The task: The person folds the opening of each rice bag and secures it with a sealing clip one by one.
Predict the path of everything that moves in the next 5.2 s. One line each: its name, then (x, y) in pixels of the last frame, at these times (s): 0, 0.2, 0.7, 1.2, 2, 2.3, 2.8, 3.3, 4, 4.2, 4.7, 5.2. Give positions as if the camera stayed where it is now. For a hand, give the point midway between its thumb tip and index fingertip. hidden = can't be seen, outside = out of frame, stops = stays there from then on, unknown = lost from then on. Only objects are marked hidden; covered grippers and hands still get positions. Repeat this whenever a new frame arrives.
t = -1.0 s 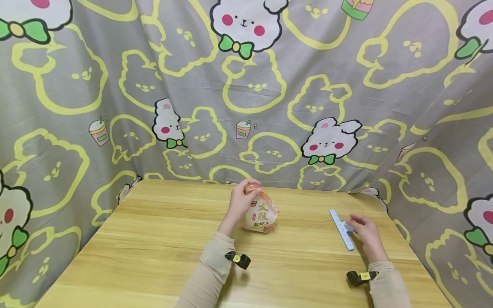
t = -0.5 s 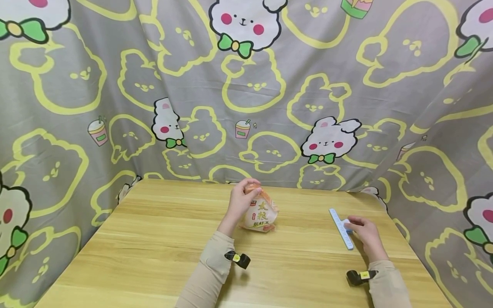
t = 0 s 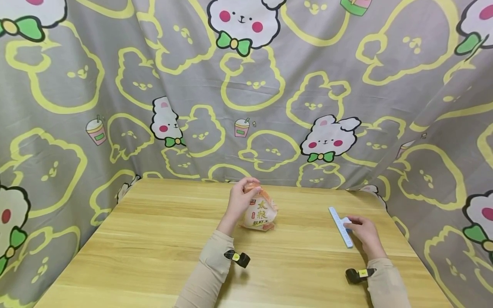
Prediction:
light blue sealing clip: (341, 227) (342, 227) (342, 226) (341, 226) (343, 225) (343, 225) (342, 223) (339, 219) (332, 212) (331, 212) (326, 211) (319, 211)
right hand: (350, 223) (350, 223) (350, 222) (348, 221) (348, 218) (349, 218) (348, 216) (345, 212) (338, 205) (336, 204) (330, 204) (324, 204)

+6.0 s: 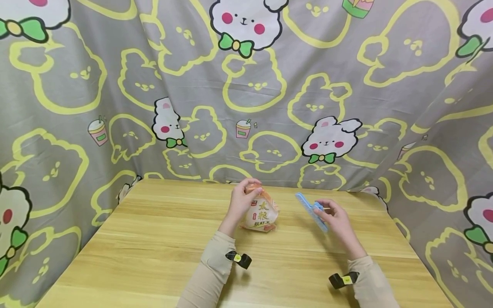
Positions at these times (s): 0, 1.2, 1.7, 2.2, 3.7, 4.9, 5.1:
light blue sealing clip: (312, 211) (300, 203) (296, 201) (293, 200) (285, 206) (279, 205) (279, 204)
right hand: (317, 206) (307, 199) (304, 198) (299, 197) (293, 203) (287, 202) (286, 202)

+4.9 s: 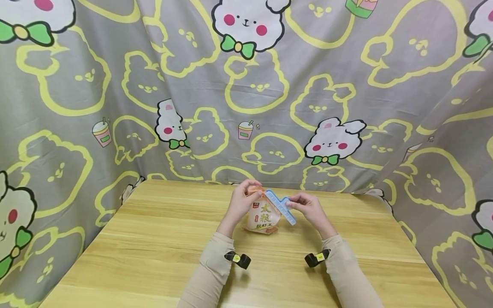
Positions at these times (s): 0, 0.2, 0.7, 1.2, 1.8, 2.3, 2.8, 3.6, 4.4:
left hand: (262, 189) (263, 189) (263, 189) (263, 188) (256, 186) (252, 190) stops

